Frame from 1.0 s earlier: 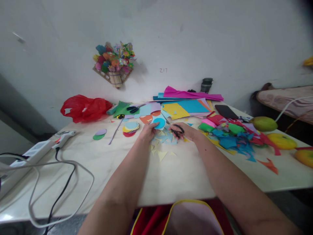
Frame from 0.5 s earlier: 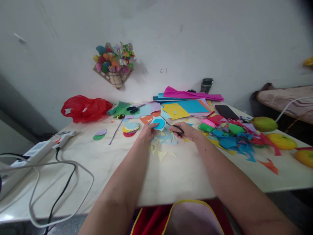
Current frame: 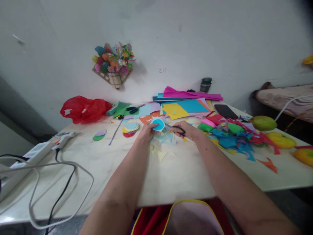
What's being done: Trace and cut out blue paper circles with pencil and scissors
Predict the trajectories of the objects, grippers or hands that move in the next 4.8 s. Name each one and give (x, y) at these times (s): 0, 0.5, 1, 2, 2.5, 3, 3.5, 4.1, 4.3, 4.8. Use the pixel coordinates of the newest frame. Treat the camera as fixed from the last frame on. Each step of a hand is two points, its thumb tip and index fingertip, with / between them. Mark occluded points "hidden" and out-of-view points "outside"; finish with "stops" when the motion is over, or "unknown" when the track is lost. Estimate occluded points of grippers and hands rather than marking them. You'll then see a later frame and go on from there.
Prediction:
blue paper circle stacked on pale paper: (158, 124) (162, 127) (165, 128) (162, 121) (158, 121) stops
black-handled scissors: (174, 129) (175, 120) (172, 121) (174, 119) (175, 126) (173, 128) stops
left hand: (158, 124)/(158, 122) (163, 127)/(163, 124) (165, 128)/(165, 127) (164, 122)/(164, 121) (161, 121)/(160, 121) stops
right hand: (170, 129)/(175, 133) (170, 126)/(171, 121) (167, 127)/(169, 120) (169, 122)/(172, 119) (171, 126)/(174, 130) (170, 128)/(173, 132) stops

